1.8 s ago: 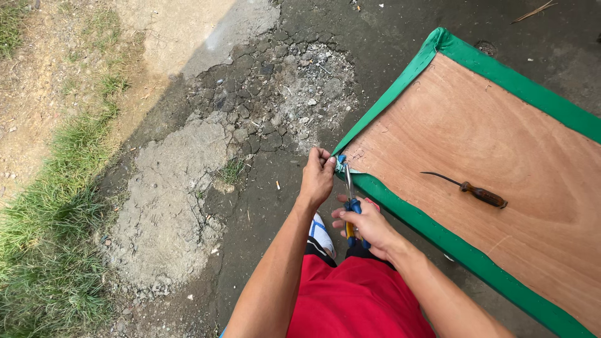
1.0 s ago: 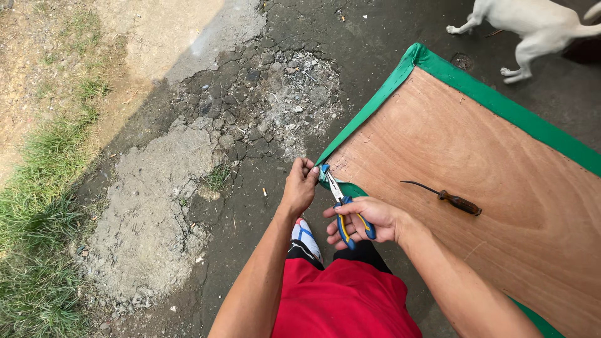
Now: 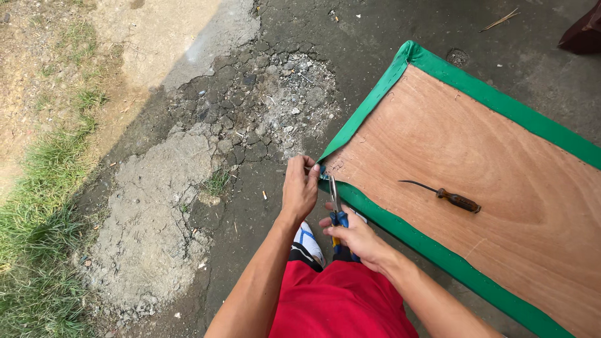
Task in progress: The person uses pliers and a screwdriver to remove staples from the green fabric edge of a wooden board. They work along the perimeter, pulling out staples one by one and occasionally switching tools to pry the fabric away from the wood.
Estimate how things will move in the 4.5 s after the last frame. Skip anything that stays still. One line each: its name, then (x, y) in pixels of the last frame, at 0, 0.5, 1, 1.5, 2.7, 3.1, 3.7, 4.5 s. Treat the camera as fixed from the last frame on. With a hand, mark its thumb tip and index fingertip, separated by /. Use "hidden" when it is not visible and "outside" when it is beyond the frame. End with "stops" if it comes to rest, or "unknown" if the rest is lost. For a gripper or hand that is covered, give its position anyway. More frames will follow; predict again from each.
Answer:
blue and yellow needle-nose pliers: (338, 215) (350, 217) (352, 210) (352, 200) (363, 191) (364, 187) (358, 205) (346, 213)
left hand: (316, 167)/(310, 165) (322, 176)/(314, 170) (315, 175)/(312, 174) (307, 171)/(305, 171) (318, 191)/(314, 168) stops
right hand: (331, 230)/(327, 208) (347, 230)/(336, 221) (354, 224)/(347, 225) (359, 214)/(356, 218) (377, 200)/(379, 207) (378, 198)/(385, 204) (354, 217)/(356, 220) (338, 220)/(335, 221)

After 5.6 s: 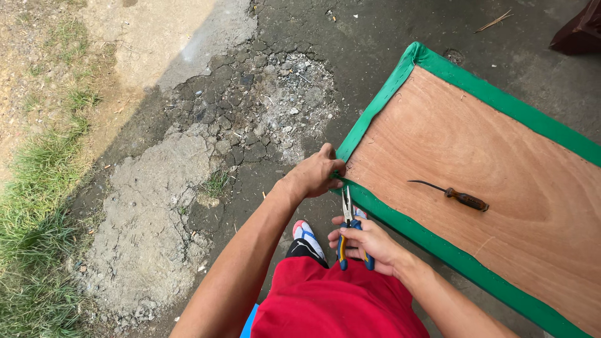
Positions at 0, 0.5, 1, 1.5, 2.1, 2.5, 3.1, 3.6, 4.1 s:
blue and yellow needle-nose pliers: (351, 223) (345, 219) (343, 243) (348, 220) (339, 220) (333, 236) (410, 204) (527, 188) (538, 188)
left hand: (338, 183)/(338, 175) (333, 179)/(332, 173) (339, 188)/(338, 178) (336, 173)/(334, 165) (335, 174)/(331, 169) (337, 184)/(330, 174) (346, 160)/(337, 137) (368, 142)/(358, 127) (381, 126)/(372, 111)
right hand: (343, 229)/(335, 222) (333, 218)/(331, 217) (345, 253)/(337, 242) (338, 227)/(333, 215) (327, 218)/(326, 213) (334, 248)/(331, 229) (403, 218)/(392, 193) (512, 194)/(510, 180) (516, 194)/(537, 185)

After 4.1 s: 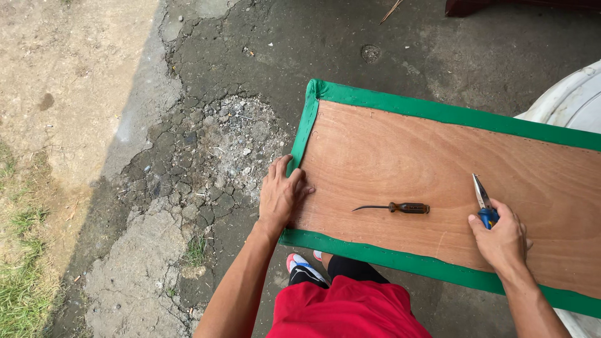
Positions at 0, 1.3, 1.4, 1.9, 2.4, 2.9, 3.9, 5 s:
blue and yellow needle-nose pliers: (487, 212) (468, 187) stops
bent screwdriver with brown handle: (393, 207) (378, 200) (381, 191) (377, 199) (369, 192) (327, 150) (328, 145) (333, 146)
left hand: (313, 189)/(300, 175) (231, 186)/(216, 182) (246, 191)/(237, 185) (299, 175)/(279, 162) (291, 163)/(282, 160) (309, 102)/(301, 97) (299, 95)/(306, 97) (301, 92)/(307, 98)
right hand: (471, 217)/(490, 201) (376, 187)/(378, 181) (378, 181)/(380, 177) (369, 183)/(372, 175) (366, 177)/(367, 164) (323, 129)/(328, 116) (310, 122)/(315, 113) (315, 118)/(322, 109)

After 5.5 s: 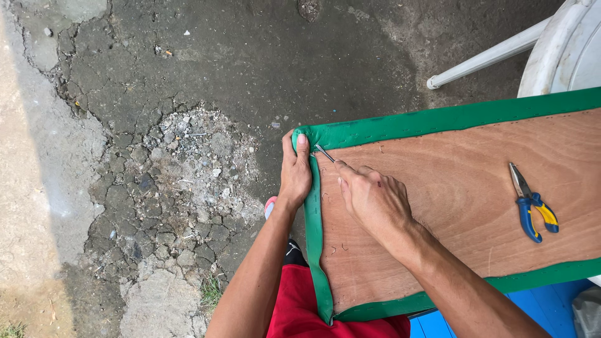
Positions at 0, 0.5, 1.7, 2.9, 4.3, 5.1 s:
bent screwdriver with brown handle: (339, 165) (337, 163) (336, 173) (334, 181) (339, 175) (340, 174)
left hand: (301, 136)/(301, 129) (301, 137)/(301, 130) (300, 141)/(299, 133) (304, 139)/(301, 130) (304, 141)/(304, 132) (313, 143)/(303, 131)

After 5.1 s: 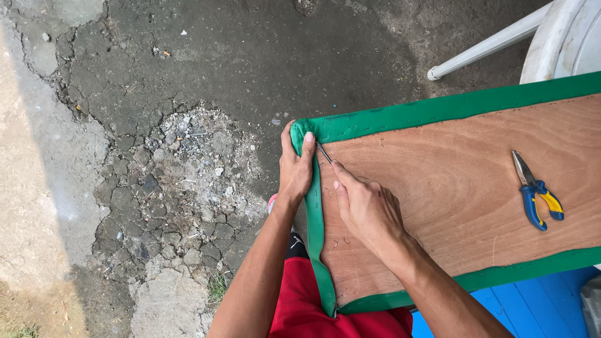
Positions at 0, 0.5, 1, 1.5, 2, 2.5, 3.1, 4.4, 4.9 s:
blue and yellow needle-nose pliers: (532, 189) (532, 189) (532, 189) (532, 189) (532, 189) (532, 189) (517, 171) (340, 165) (342, 166)
bent screwdriver with brown handle: (333, 165) (328, 165) (325, 157) (327, 164) (332, 183) (409, 188) (327, 202) stops
left hand: (306, 134)/(297, 122) (302, 133)/(296, 120) (302, 134)/(303, 128) (300, 136)/(300, 127) (300, 136)/(296, 122) (311, 158)/(305, 129) (306, 125)/(301, 123) (289, 134)/(289, 130) (289, 135)/(291, 132)
right hand: (338, 185)/(337, 162) (334, 182)/(334, 163) (333, 175)/(328, 161) (330, 187)/(329, 163) (326, 185)/(332, 166) (401, 193)/(409, 171) (493, 178)/(533, 165) (337, 189)/(316, 179) (341, 186)/(318, 177)

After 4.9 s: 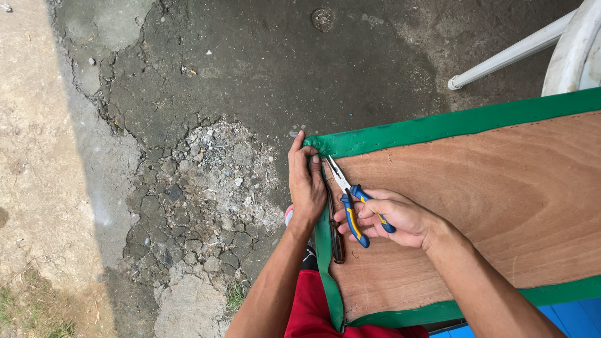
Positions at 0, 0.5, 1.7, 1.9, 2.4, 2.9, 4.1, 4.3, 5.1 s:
blue and yellow needle-nose pliers: (350, 194) (347, 195) (360, 191) (389, 196) (385, 211) (377, 182) (428, 190) stops
bent screwdriver with brown handle: (334, 223) (334, 223) (334, 223) (334, 223) (334, 223) (334, 223) (354, 172) (353, 170) (350, 167)
left hand: (315, 156)/(317, 153) (315, 157)/(316, 153) (318, 156)/(318, 151) (326, 162)/(321, 151) (340, 133)/(336, 132) (344, 134)/(336, 134) (350, 135)/(341, 137) (351, 136)/(340, 137) (349, 136)/(336, 141)
right hand: (359, 210)/(339, 199) (343, 205)/(342, 206) (359, 203)/(356, 184) (381, 211)/(380, 187) (388, 230)/(378, 213) (379, 200)/(378, 178) (360, 186)/(356, 163) (360, 185)/(356, 167) (357, 178)/(350, 159)

